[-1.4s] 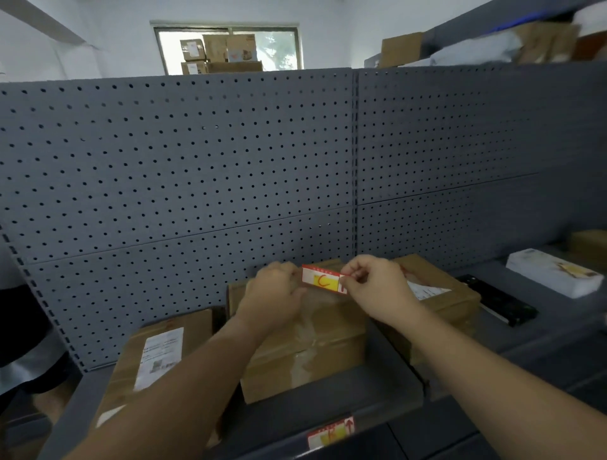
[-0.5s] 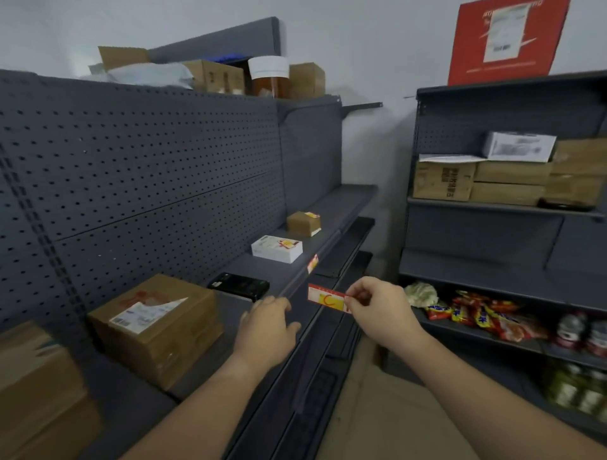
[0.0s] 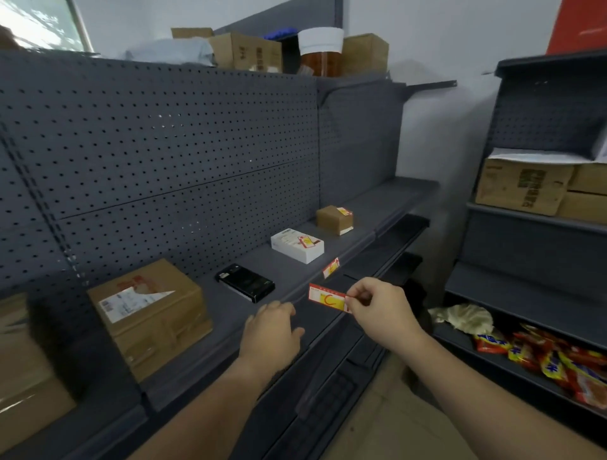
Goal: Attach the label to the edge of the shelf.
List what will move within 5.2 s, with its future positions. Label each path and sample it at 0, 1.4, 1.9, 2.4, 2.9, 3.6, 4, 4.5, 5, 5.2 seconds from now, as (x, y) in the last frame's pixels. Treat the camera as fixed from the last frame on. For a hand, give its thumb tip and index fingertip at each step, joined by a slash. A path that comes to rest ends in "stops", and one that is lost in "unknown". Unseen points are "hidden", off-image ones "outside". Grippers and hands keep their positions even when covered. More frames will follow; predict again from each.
red and yellow label marked C: (329, 298) (206, 339) (208, 345) (200, 356) (200, 367) (210, 358) stops
left hand: (303, 323)/(295, 308) (187, 394)/(189, 368) (182, 383)/(187, 370) (182, 390)/(184, 376) (180, 392)/(183, 375) (241, 291)/(232, 281) (322, 266)/(314, 259) (401, 247)/(393, 240) (418, 230)/(409, 226) (396, 228)/(390, 228)
right hand: (347, 297)/(347, 297) (222, 328)/(222, 328) (223, 335)/(223, 334) (211, 342)/(211, 344) (210, 350)/(209, 353) (251, 285)/(250, 277) (347, 264)/(346, 259) (430, 248)/(428, 241) (438, 226)/(436, 222) (413, 224)/(410, 219)

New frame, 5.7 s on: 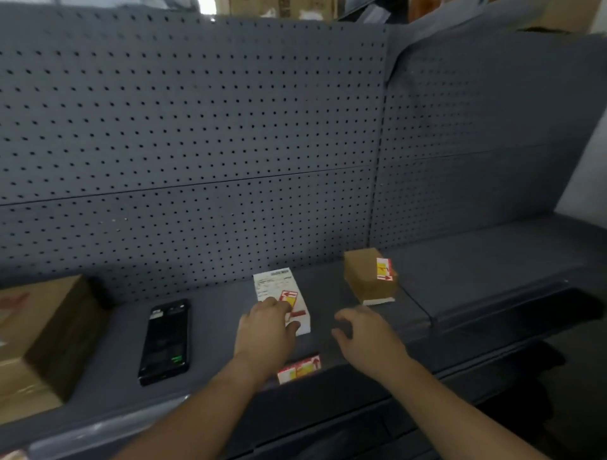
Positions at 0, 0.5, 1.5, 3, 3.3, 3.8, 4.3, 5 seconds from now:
red and yellow label marked D: (288, 301) (285, 306) (296, 316) (108, 400) (127, 396) (169, 390) (175, 393) (176, 397)
left hand: (298, 317)/(292, 307) (282, 304)/(266, 304) (288, 312)/(287, 306) (86, 457)/(84, 434) (98, 449)/(107, 420) (138, 426)/(141, 405) (129, 439)/(136, 415) (122, 431)/(139, 412)
right hand: (333, 328)/(335, 314) (293, 288)/(293, 281) (309, 305)/(307, 298) (125, 395)/(126, 394) (138, 398)/(134, 401) (178, 390)/(176, 392) (181, 394)/(179, 393) (180, 400)/(178, 397)

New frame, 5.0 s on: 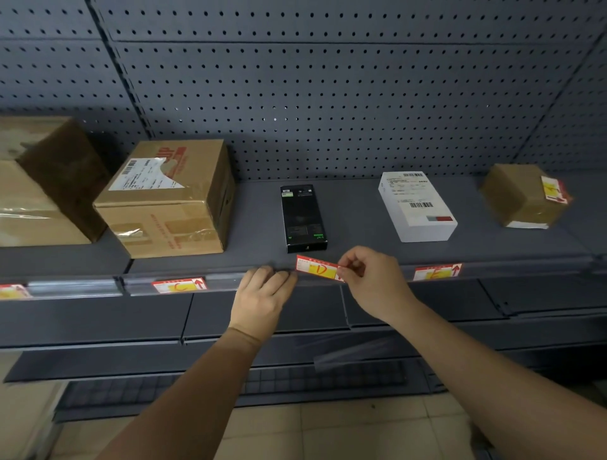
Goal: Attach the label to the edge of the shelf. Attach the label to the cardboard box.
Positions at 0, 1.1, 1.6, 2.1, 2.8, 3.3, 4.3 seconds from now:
red and yellow label marked D: (320, 268) (309, 276) (312, 279) (317, 276) stops
left hand: (280, 283)/(291, 272) (287, 285)/(292, 271) (290, 280)/(292, 268) (336, 229)/(329, 219) (535, 238)/(519, 225) (596, 234)/(589, 218) (559, 212)/(568, 198)
right hand: (338, 269)/(338, 266) (331, 268)/(327, 270) (334, 269)/(329, 264) (372, 228)/(372, 212) (601, 257)/(597, 239) outside (579, 196)/(576, 189)

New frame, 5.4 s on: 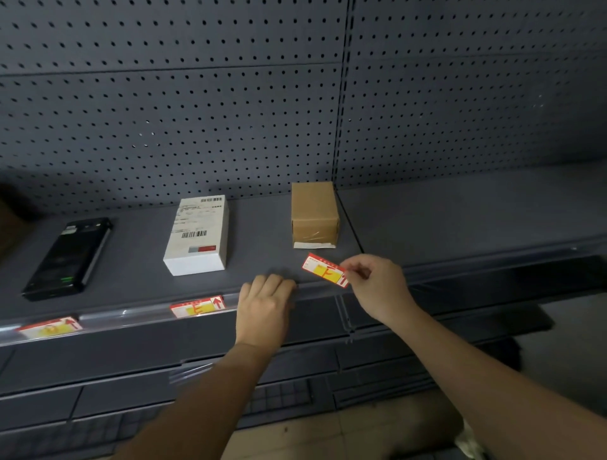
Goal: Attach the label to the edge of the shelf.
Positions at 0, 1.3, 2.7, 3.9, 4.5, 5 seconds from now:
red and yellow label marked F: (325, 270) (320, 284) (326, 285) (330, 290) (328, 290) (323, 290)
left hand: (287, 303)/(290, 289) (299, 301)/(302, 279) (305, 292)/(304, 284) (307, 292)/(308, 291) (307, 294)/(308, 294) (289, 298)/(288, 287)
right hand: (347, 271)/(340, 267) (341, 272)/(331, 269) (347, 278)/(346, 273) (357, 282)/(354, 284) (354, 285)/(352, 285) (334, 288)/(335, 279)

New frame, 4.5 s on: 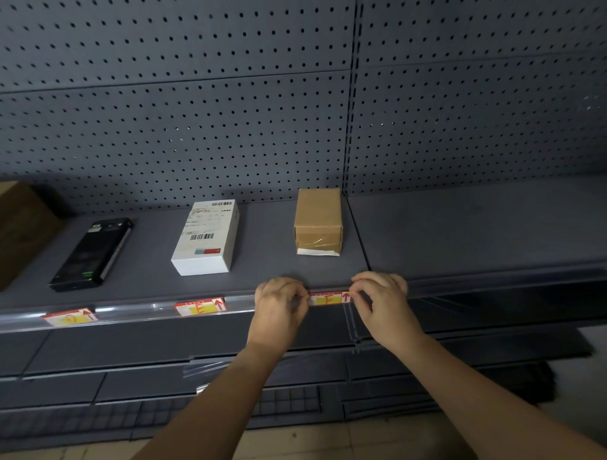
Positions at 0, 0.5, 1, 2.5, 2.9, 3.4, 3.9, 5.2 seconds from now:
red and yellow label marked D: (70, 318) (70, 318) (70, 318) (70, 318) (70, 318) (70, 318) (70, 318) (57, 319)
left hand: (306, 301)/(306, 301) (286, 304)/(286, 293) (167, 311)/(166, 304) (174, 312)/(172, 312) (174, 312)/(172, 312) (110, 322)/(110, 311) (27, 327)/(31, 318) (29, 319)/(28, 321)
right hand: (354, 295)/(352, 295) (332, 297)/(334, 288) (234, 298)/(235, 287) (222, 304)/(222, 300) (221, 306)/(221, 300) (160, 304)/(162, 288) (72, 312)/(77, 302) (73, 312)/(77, 312)

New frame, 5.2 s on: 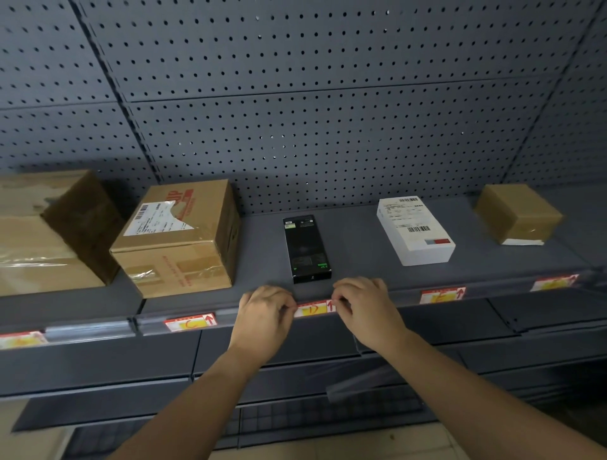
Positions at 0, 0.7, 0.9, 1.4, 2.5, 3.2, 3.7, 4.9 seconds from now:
red and yellow label marked C: (191, 322) (191, 322) (191, 322) (191, 322) (184, 324) (170, 325) (171, 326) (154, 330)
left hand: (290, 308)/(295, 310) (297, 311)/(299, 310) (297, 309)/(299, 310) (292, 310)/(297, 306) (159, 332)/(164, 326) (147, 327)/(149, 329) (153, 327)/(154, 329) (35, 337)/(33, 332)
right hand: (336, 300)/(333, 301) (340, 302)/(336, 301) (340, 303)/(336, 301) (336, 301)/(335, 300) (201, 317)/(204, 313) (194, 317)/(195, 319) (202, 319)/(201, 321) (73, 326)/(78, 321)

